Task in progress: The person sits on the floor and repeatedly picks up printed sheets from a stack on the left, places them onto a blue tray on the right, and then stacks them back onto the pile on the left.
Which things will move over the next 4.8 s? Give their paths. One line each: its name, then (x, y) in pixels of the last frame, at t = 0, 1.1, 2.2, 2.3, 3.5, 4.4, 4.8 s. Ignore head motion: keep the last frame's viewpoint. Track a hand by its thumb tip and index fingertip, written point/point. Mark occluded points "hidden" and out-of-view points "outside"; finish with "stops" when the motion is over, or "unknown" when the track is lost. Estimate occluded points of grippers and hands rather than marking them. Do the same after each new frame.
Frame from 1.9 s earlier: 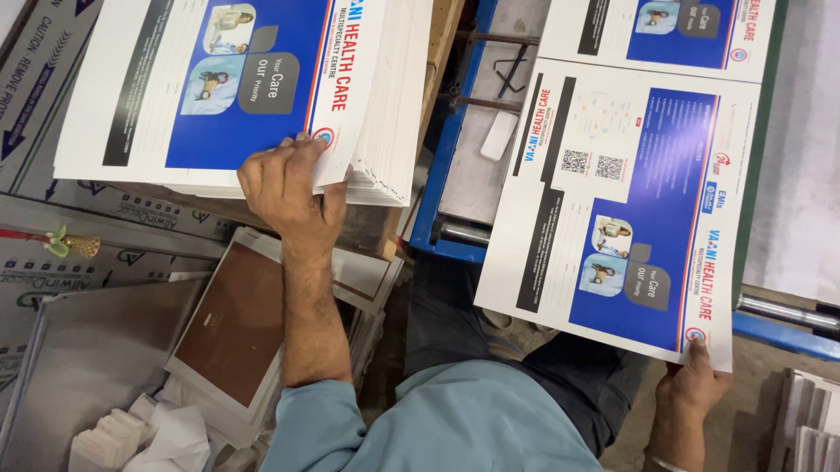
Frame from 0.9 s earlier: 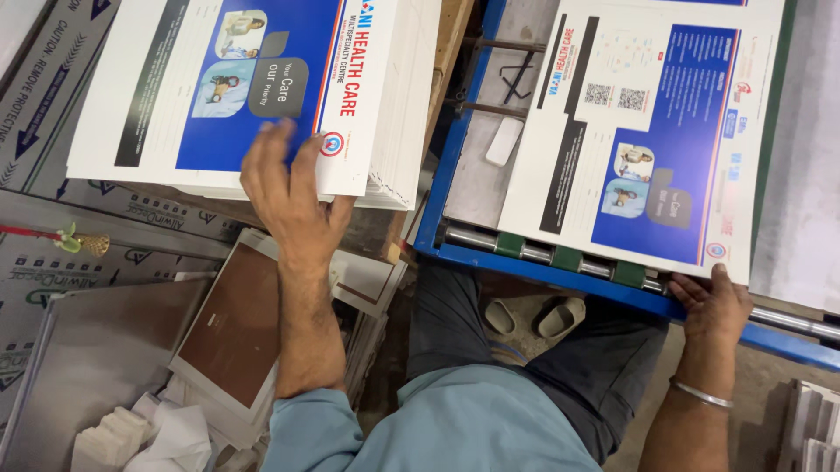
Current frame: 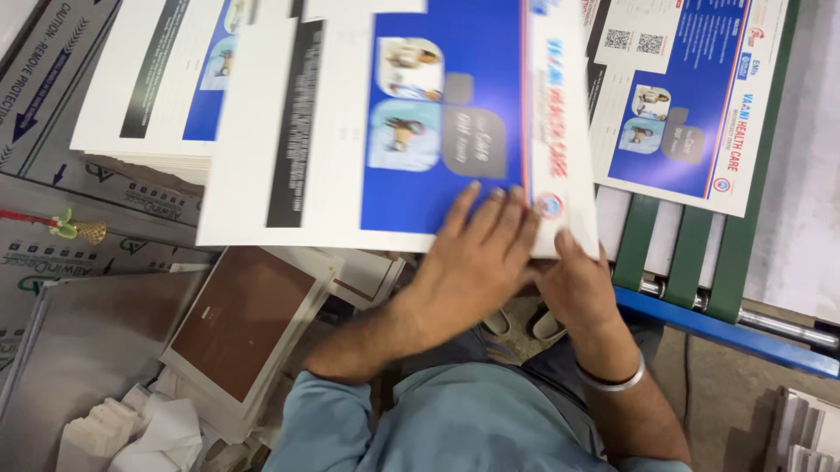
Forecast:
blue and white printed sheet: (407, 98) (651, 185) (642, 164) (643, 158) (689, 24) stops
blue and white printed sheet: (164, 72) (254, 64) (253, 62) (253, 60) (430, 98) (669, 168) (636, 207)
blue and white printed sheet: hidden hidden hidden hidden (173, 67) (253, 61) (252, 59)
left hand: (524, 265)/(526, 204) (358, 148)/(340, 122) (371, 166)/(339, 126) (368, 162)/(334, 124) (536, 294)/(533, 224) (354, 177)/(337, 128) (358, 163)/(332, 126)
right hand: (560, 226)/(545, 193) (716, 308)/(730, 298) (714, 282)/(718, 272) (714, 284)/(710, 277) (583, 213)/(578, 189) (734, 296)/(749, 283) (700, 337)/(713, 323)

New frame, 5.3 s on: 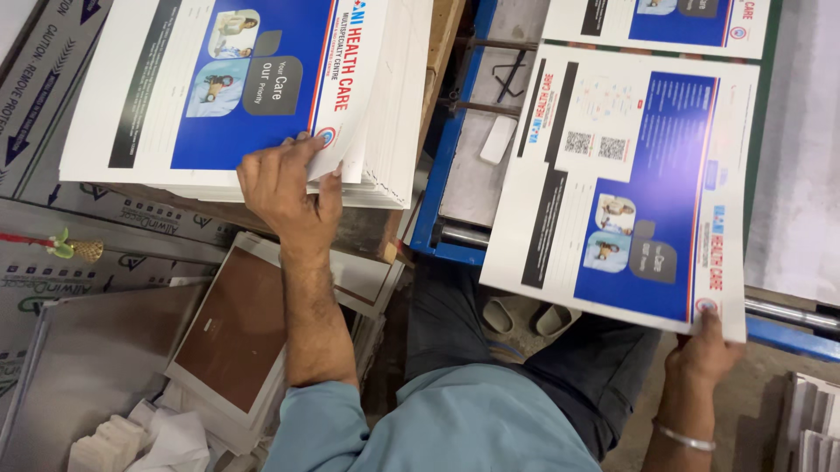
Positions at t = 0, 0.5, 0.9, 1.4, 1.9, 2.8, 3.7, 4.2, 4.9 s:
blue and white printed sheet: (626, 186) (627, 141) (647, 91) (647, 91) (647, 91) (647, 91) (647, 91) hidden hidden
blue and white printed sheet: (232, 76) (232, 78) (230, 80) (222, 72) (420, 108) (635, 173) (633, 163) (660, 19) (660, 19)
blue and white printed sheet: hidden hidden hidden (340, 124) (340, 124) (232, 82) (235, 90) (230, 94) (349, 112)
left hand: (333, 162)/(317, 138) (349, 163)/(310, 135) (315, 168)/(298, 131) (286, 157)/(287, 120) (525, 299)/(514, 232) (338, 177)/(319, 133) (325, 170)/(316, 148) (328, 167)/(316, 148) (489, 254)/(480, 190)
right hand: (707, 303)/(719, 291) (712, 262)/(709, 254) (701, 284)/(697, 280) (658, 262)/(651, 253) (587, 209)/(580, 187) (716, 296)/(730, 284) (714, 264)/(725, 249) (705, 274)/(701, 269) (564, 242)/(546, 210)

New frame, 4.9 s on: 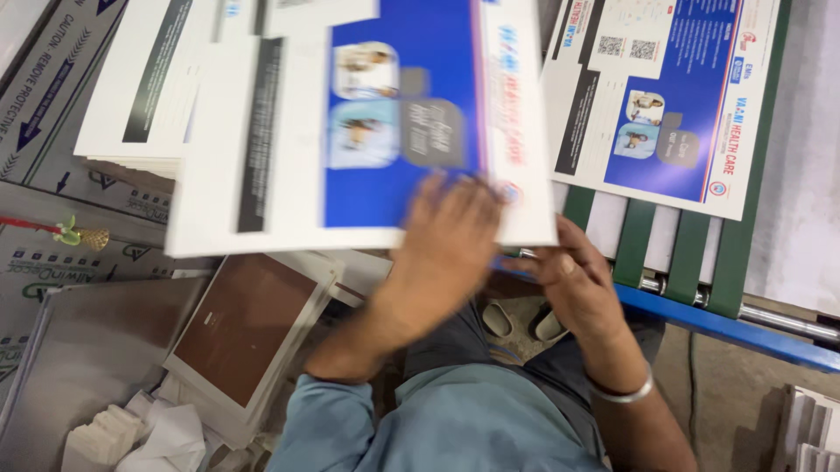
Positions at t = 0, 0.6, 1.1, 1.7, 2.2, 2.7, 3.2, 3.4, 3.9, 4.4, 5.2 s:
blue and white printed sheet: (367, 105) (631, 135) (642, 180) (627, 206) (640, 165) (647, 108) stops
blue and white printed sheet: (147, 76) (239, 72) (253, 76) (254, 74) (250, 78) (248, 81) (219, 74) (329, 102) (581, 90) (658, 163) (624, 207)
blue and white printed sheet: hidden hidden hidden hidden hidden hidden (330, 108) (330, 108) (330, 108) (261, 89) (251, 80)
left hand: (494, 253)/(488, 190) (355, 170)/(326, 125) (346, 183)/(333, 142) (352, 177)/(334, 141) (343, 181)/(333, 148) (344, 181)/(326, 138) (267, 141)/(266, 104) (423, 211)/(427, 153) (425, 222)/(394, 158) (343, 178)/(336, 144) (367, 170)/(331, 130)
right hand: (568, 244)/(551, 213) (711, 263)/(732, 250) (720, 308)/(736, 292) (707, 345)/(719, 341) (723, 280)/(728, 267) (713, 285)/(706, 284) (639, 246)/(628, 232) (562, 247)/(544, 211) (676, 218)/(690, 202) (719, 283)/(738, 268) (697, 331)/(713, 317)

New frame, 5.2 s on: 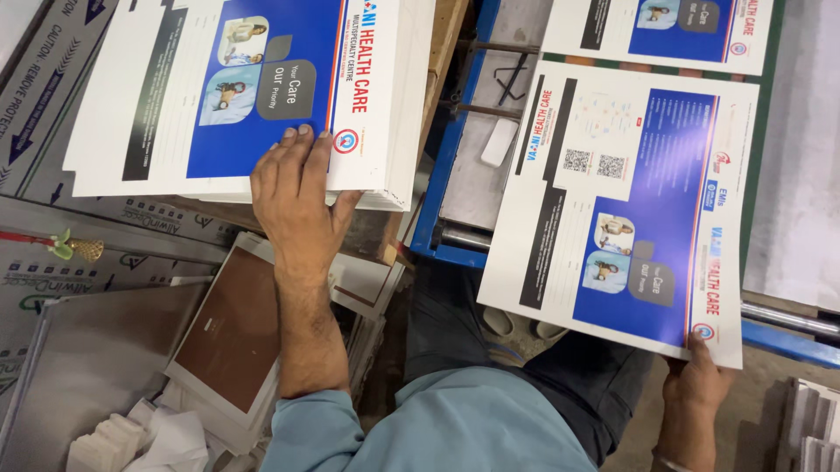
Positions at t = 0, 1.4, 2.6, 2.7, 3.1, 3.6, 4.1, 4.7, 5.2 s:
blue and white printed sheet: (622, 207) (622, 34) (622, 34) (622, 34) (622, 34) (622, 34) hidden hidden hidden
blue and white printed sheet: (243, 87) (343, 138) (636, 202) (638, 208) (634, 208) (637, 190) (645, 147) (667, 23) (667, 23)
blue and white printed sheet: hidden (285, 90) (285, 90) (285, 90) (179, 83) (215, 102) (214, 99) (212, 93) (411, 120)
left hand: (364, 176)/(326, 136) (518, 270)/(499, 209) unknown
right hand: (696, 330)/(711, 316) (555, 261)/(538, 230) (727, 319)/(738, 306) (727, 322)/(738, 309) (719, 323)/(734, 307) (705, 310)/(719, 295) (709, 265)/(704, 259) (664, 274)/(656, 266) (560, 225)/(557, 199)

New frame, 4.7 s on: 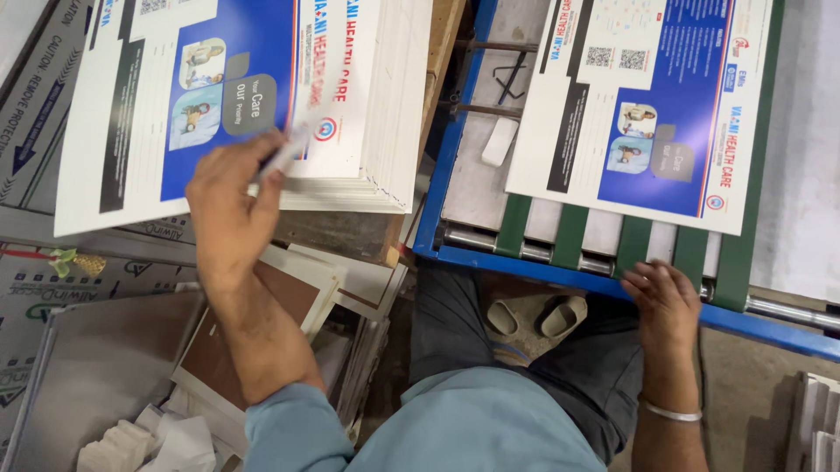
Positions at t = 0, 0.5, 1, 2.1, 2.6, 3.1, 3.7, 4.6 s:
blue and white printed sheet: (199, 102) (396, 121) (625, 142) (613, 202) (620, 160) outside stops
blue and white printed sheet: (341, 92) (341, 92) (213, 87) (215, 83) (219, 88) (225, 83) (289, 100) (642, 146)
blue and white printed sheet: hidden hidden hidden hidden hidden hidden (93, 97) (218, 84)
left hand: (281, 174)/(281, 138) (510, 300)/(496, 232) (341, 184)/(316, 141) (321, 165)/(307, 133) (328, 171)/(312, 137) (331, 172)/(312, 138) (381, 210)/(385, 158) (334, 176)/(328, 150)
right hand: (661, 268)/(654, 260) (552, 222)/(549, 195) (719, 254)/(738, 245) (699, 320)/(713, 306) (710, 265)/(726, 259) (707, 260)/(699, 257) (582, 242)/(562, 219) (724, 263)/(743, 252)

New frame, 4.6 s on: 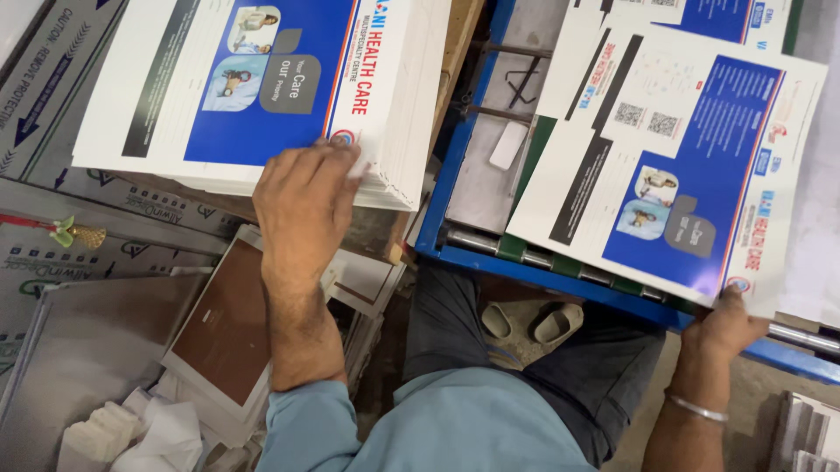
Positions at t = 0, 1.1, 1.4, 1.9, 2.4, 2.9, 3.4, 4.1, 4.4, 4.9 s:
blue and white printed sheet: (667, 164) (657, 185) (650, 170) (689, 30) stops
blue and white printed sheet: (247, 76) (251, 81) (251, 85) (248, 84) (227, 82) (409, 117) (632, 150) (627, 214) (626, 212) (643, 170)
blue and white printed sheet: hidden hidden hidden hidden (361, 137) (361, 137) (235, 74) (239, 69) (245, 68) (248, 70)
left hand: (354, 175)/(350, 148) (356, 166)/(334, 143) (351, 168)/(334, 147) (336, 190)/(325, 147) (296, 187)/(299, 142) (521, 304)/(514, 229) (346, 183)/(327, 139) (336, 157)/(321, 136) (341, 164)/(322, 143) (350, 171)/(327, 142)
right hand: (732, 284)/(751, 274) (709, 312)/(721, 297) (713, 282)/(721, 271) (701, 300)/(701, 294) (656, 275)/(650, 263) (572, 222)/(565, 196) (724, 267)/(749, 252) (706, 340)/(719, 329) (710, 337)/(719, 326) (718, 284)/(726, 276)

